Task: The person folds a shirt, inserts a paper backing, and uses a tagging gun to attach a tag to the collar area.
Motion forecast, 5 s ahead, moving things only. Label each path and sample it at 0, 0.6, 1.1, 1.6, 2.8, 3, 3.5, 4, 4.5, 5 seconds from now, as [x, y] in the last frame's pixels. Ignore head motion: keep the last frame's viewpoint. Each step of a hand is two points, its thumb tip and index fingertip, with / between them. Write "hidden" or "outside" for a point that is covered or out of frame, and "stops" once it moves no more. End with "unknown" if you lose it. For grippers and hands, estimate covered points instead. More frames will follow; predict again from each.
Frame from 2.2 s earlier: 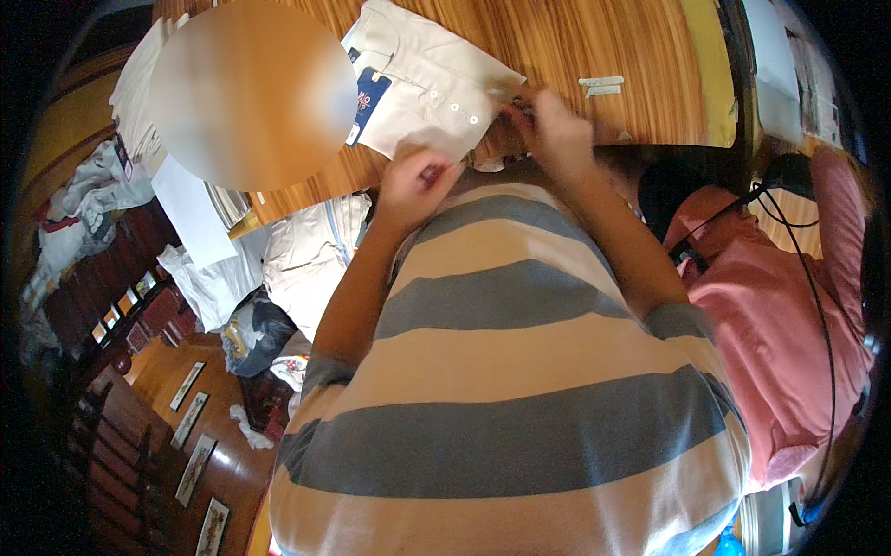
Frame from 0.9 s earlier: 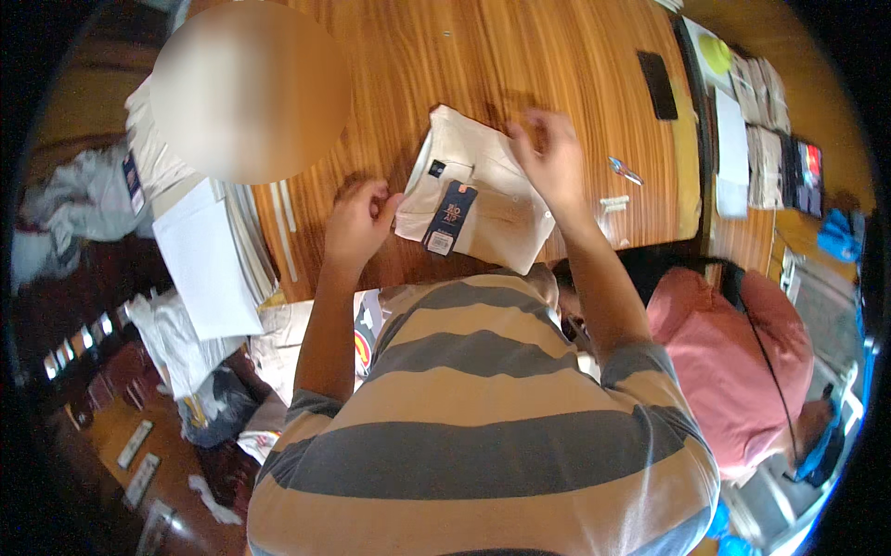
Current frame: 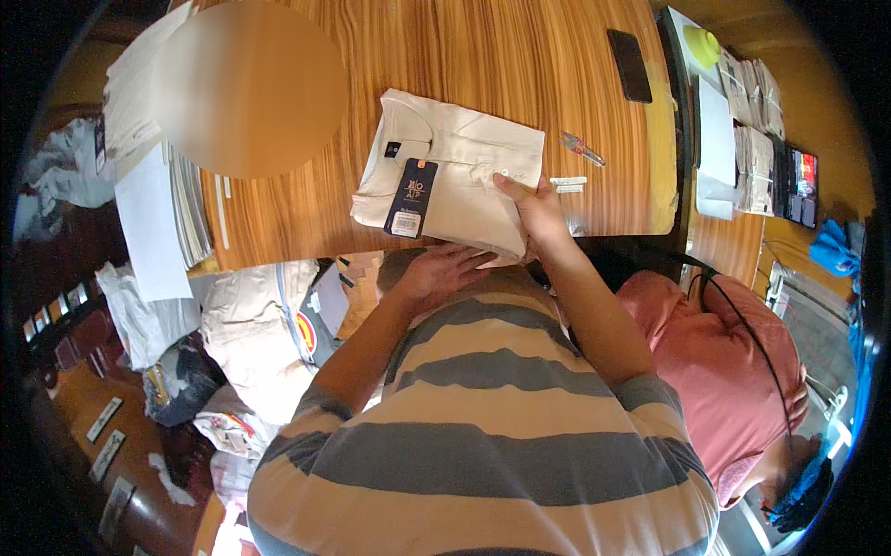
folded cream shirt with navy tag: [451, 175] [500, 203] [280, 148] [158, 78] [144, 74] stops
cream long-sleeve shirt with hang tags: [258, 331] [258, 331] [258, 331] [258, 331] [258, 331] [258, 331] [258, 331] [274, 327] [253, 409] [371, 510]
left hand: [466, 256]/[484, 247] [416, 209]/[460, 187] [235, 177]/[234, 162] [113, 100]/[110, 97] [360, 373]/[351, 363] [362, 401]/[355, 393] [437, 444]/[433, 440] [477, 424]/[476, 419] [343, 465]/[296, 481] [388, 535]/[383, 533]
right hand: [497, 178]/[508, 167] [550, 202]/[554, 186] [346, 116]/[351, 101] [207, 21]/[229, 30] [408, 228]/[411, 224] [317, 296]/[328, 295] [284, 298]/[287, 292] [275, 228]/[286, 221] [309, 446]/[307, 445] [352, 449]/[349, 451]

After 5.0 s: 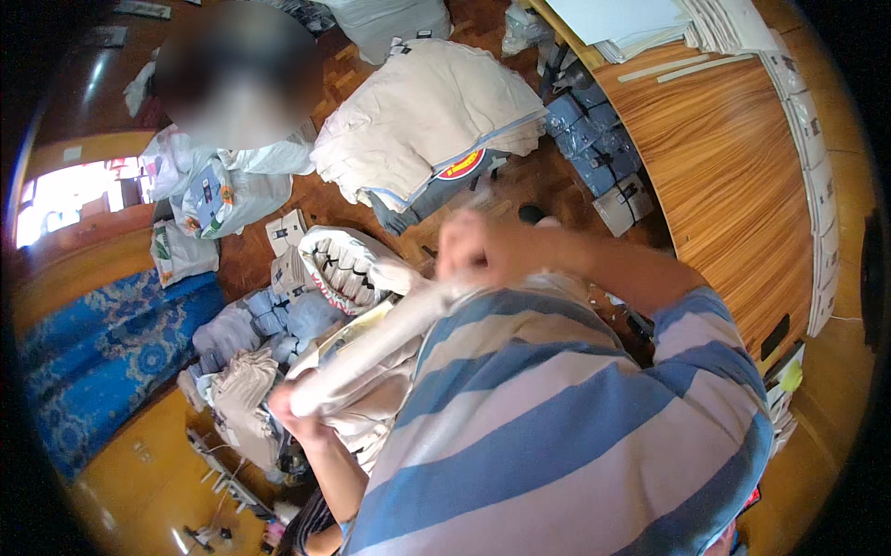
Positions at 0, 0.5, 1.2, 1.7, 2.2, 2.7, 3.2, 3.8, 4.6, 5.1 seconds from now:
cream long-sleeve shirt with hang tags: [373, 354] [116, 240] [680, 424] hidden [804, 219] [750, 212] [746, 214] hidden [748, 224] [751, 221]
left hand: [321, 394]/[314, 383] [202, 371]/[197, 361] [302, 126]/[302, 85] unknown

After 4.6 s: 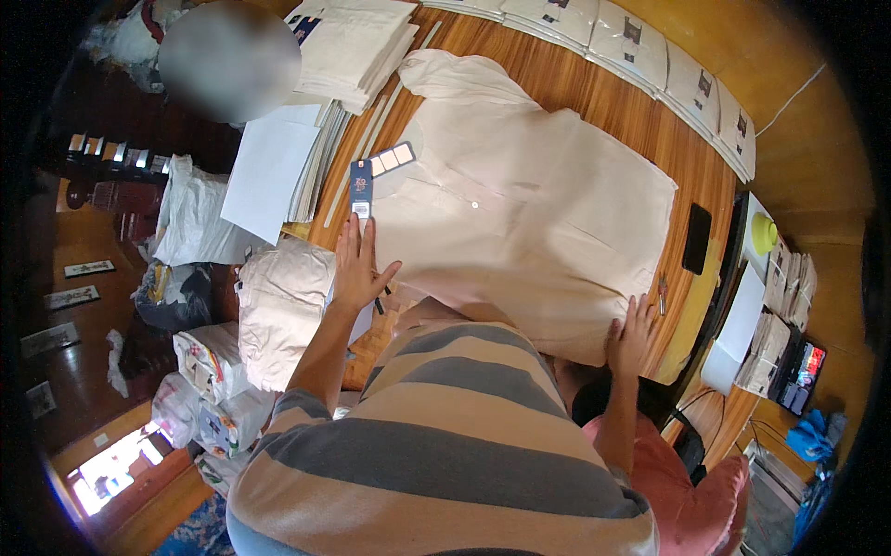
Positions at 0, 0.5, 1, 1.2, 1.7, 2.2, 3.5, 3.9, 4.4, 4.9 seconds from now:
cream long-sleeve shirt with hang tags: [515, 222] [519, 230] [513, 230] [514, 228] [516, 236] [511, 235] [501, 232] [505, 233] [510, 237] [511, 241]
left hand: [395, 260]/[370, 219] [383, 186]/[371, 159] [403, 264]/[410, 223] [390, 231]/[392, 196] [398, 236]/[388, 216] [415, 248]/[410, 226] [430, 223]/[434, 199] [449, 236]/[468, 217] [445, 265]/[459, 241] [439, 255]/[450, 234]
right hand: [618, 320]/[636, 296] [617, 328]/[637, 312] [572, 286]/[588, 265] [569, 274]/[587, 254] [470, 268]/[474, 259] [449, 258]/[459, 252] [470, 249]/[473, 245] [477, 248]/[478, 243] [462, 255]/[465, 245] [454, 252]/[461, 245]

